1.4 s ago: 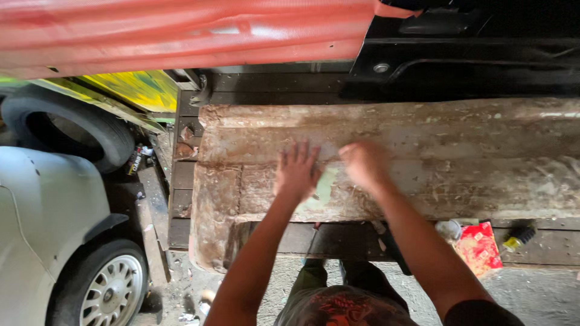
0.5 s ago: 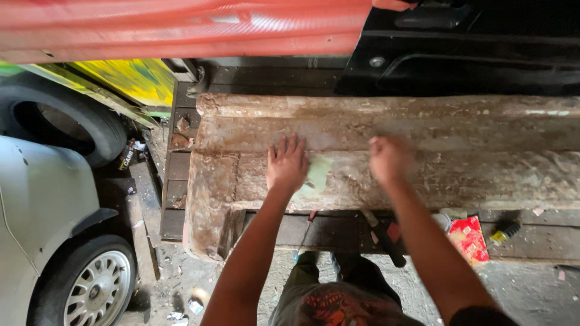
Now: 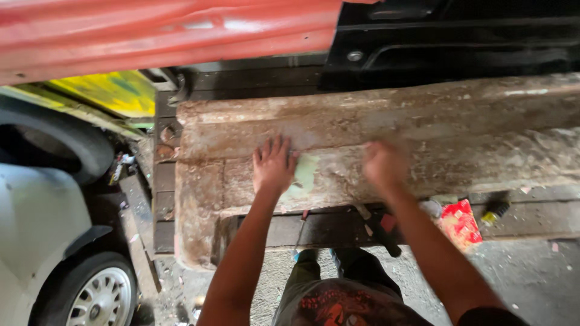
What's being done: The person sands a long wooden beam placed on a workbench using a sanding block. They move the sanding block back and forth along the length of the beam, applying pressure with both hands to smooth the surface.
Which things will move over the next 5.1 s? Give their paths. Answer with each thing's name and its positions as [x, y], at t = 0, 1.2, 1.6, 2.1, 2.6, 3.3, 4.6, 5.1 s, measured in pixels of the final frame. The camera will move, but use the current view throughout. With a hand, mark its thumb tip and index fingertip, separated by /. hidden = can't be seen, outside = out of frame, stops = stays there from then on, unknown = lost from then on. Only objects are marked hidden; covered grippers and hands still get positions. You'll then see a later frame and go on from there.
grey-green sandpaper sheet: [388, 147] [371, 172] [506, 168] [503, 143] [473, 143] [498, 92] [514, 81] [532, 90]
left hand: [295, 155]/[286, 137] [308, 156]/[294, 137] [322, 155]/[310, 135] [350, 144]/[334, 126] [350, 144]/[332, 125] [376, 118]/[355, 97] [380, 116]/[359, 94] [405, 124]/[390, 96]
right hand: [367, 147]/[368, 148] [351, 186]/[358, 186] [485, 156]/[488, 161] [489, 141]/[486, 140] [455, 148]/[450, 150] [491, 92]/[489, 96] [500, 79]/[499, 87] [515, 86]/[508, 87]

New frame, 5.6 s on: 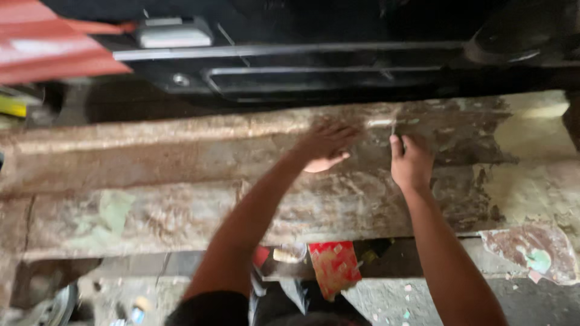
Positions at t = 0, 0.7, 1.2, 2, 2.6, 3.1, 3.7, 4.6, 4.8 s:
grey-green sandpaper sheet: [408, 136] [406, 132] [410, 130] [406, 141] [333, 120] [327, 122] [359, 117] [290, 121] [340, 109]
left hand: [351, 154]/[363, 130] [264, 157]/[236, 164] [328, 160]/[333, 149] [276, 141]/[266, 116] [276, 134]/[269, 112] [278, 143]/[272, 117] [236, 168]/[225, 141] [230, 166]/[216, 143] [229, 167]/[215, 143]
right hand: [394, 136]/[401, 138] [391, 134]/[399, 135] [395, 134]/[403, 141] [397, 145]/[404, 133] [329, 133]/[326, 134] [327, 142]/[321, 124] [338, 133]/[344, 113] [290, 137]/[288, 127] [328, 122]/[332, 123]

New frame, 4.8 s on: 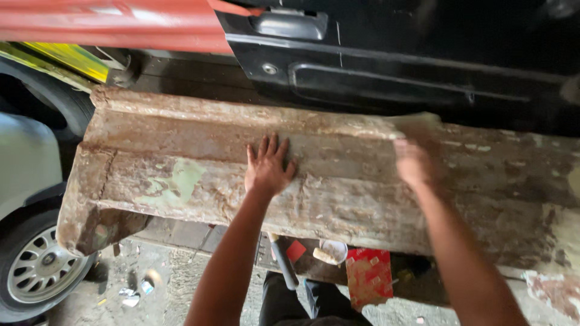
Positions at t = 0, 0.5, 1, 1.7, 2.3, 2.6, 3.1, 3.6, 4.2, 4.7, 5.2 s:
grey-green sandpaper sheet: [416, 128] [361, 122] [323, 116] [394, 154] [430, 159] [367, 149] [409, 154] [412, 161] [401, 164] [390, 159] [385, 175]
left hand: [295, 161]/[285, 135] [246, 147]/[236, 121] [230, 139]/[218, 116] [234, 137]/[225, 117] [238, 138]/[229, 119] [285, 149]/[264, 125] [336, 173]/[330, 146] stops
right hand: [401, 138]/[401, 140] [348, 134]/[353, 120] [310, 133]/[314, 120] [376, 157]/[377, 146] [409, 169]/[419, 156] [357, 160]/[366, 155] [392, 169]/[403, 150] [404, 173]/[409, 161] [405, 182]/[405, 169] [390, 188]/[389, 181] [399, 204]/[391, 186]

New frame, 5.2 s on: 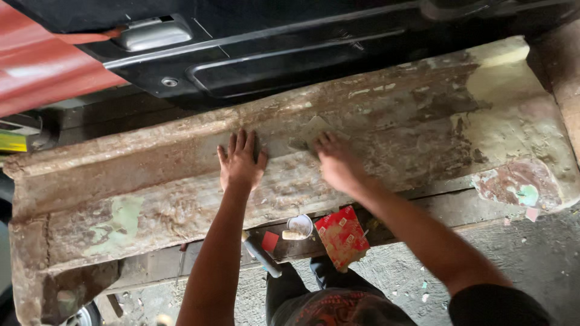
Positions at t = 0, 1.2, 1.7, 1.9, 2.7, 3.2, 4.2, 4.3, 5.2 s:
grey-green sandpaper sheet: [311, 134] [302, 150] [366, 138] [368, 147] [401, 121] [409, 115] [436, 100] [431, 102] [339, 110]
left hand: [265, 152]/[250, 130] [266, 154]/[256, 131] [279, 152]/[269, 132] [280, 150]/[270, 132] [297, 148]/[282, 128] [295, 150]/[281, 131] [300, 150]/[287, 130] [302, 150]/[289, 127] [310, 141]/[297, 119]
right hand: [333, 154]/[320, 142] [309, 176]/[304, 162] [360, 163]/[365, 151] [367, 169]/[373, 157] [405, 132]/[407, 125] [412, 128]/[418, 111] [423, 116]/[422, 126] [409, 119]/[407, 126] [325, 126]/[326, 117]

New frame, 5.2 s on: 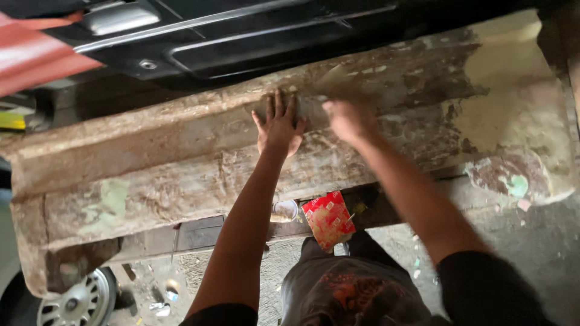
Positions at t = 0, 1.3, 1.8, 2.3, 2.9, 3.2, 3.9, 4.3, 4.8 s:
grey-green sandpaper sheet: [339, 85] [468, 58] [457, 67] [467, 64] [505, 71] [530, 68] [395, 90] [458, 86] [492, 88]
left hand: [304, 117]/[293, 92] [346, 103]/[329, 72] [349, 101]/[332, 73] [347, 99]/[331, 72] [347, 101]/[332, 72] [341, 101]/[329, 76] [342, 98]/[335, 75] [348, 99]/[342, 77] [406, 109]/[396, 85]
right hand: [322, 102]/[325, 92] [454, 76]/[466, 60] [448, 86]/[462, 72] [458, 84]/[470, 71] [496, 83]/[503, 79] [512, 76]/[519, 70] [405, 109]/[400, 98] [473, 106]/[466, 95] [489, 109]/[484, 101]

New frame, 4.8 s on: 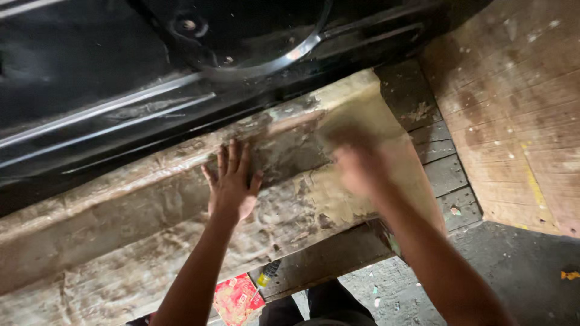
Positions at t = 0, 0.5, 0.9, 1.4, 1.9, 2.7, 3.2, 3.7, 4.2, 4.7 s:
grey-green sandpaper sheet: [346, 127] [314, 135] [303, 131] [301, 126] [317, 123] [354, 111] [330, 132] [356, 156] [299, 187] [295, 213]
left hand: [260, 171]/[246, 143] [261, 164]/[245, 137] [261, 164]/[244, 136] [260, 164]/[243, 135] [260, 162]/[244, 135] [261, 164]/[244, 137] [257, 163]/[242, 138] [220, 196]/[205, 168] [171, 230]/[157, 206] [164, 233]/[153, 209]
right hand: [350, 150]/[343, 142] [330, 143]/[316, 141] [320, 140]/[308, 127] [322, 142]/[314, 127] [345, 137]/[336, 134] [345, 117]/[345, 109] [336, 155]/[328, 144] [342, 169]/[342, 170] [292, 216]/[293, 207] [283, 234]/[287, 217]

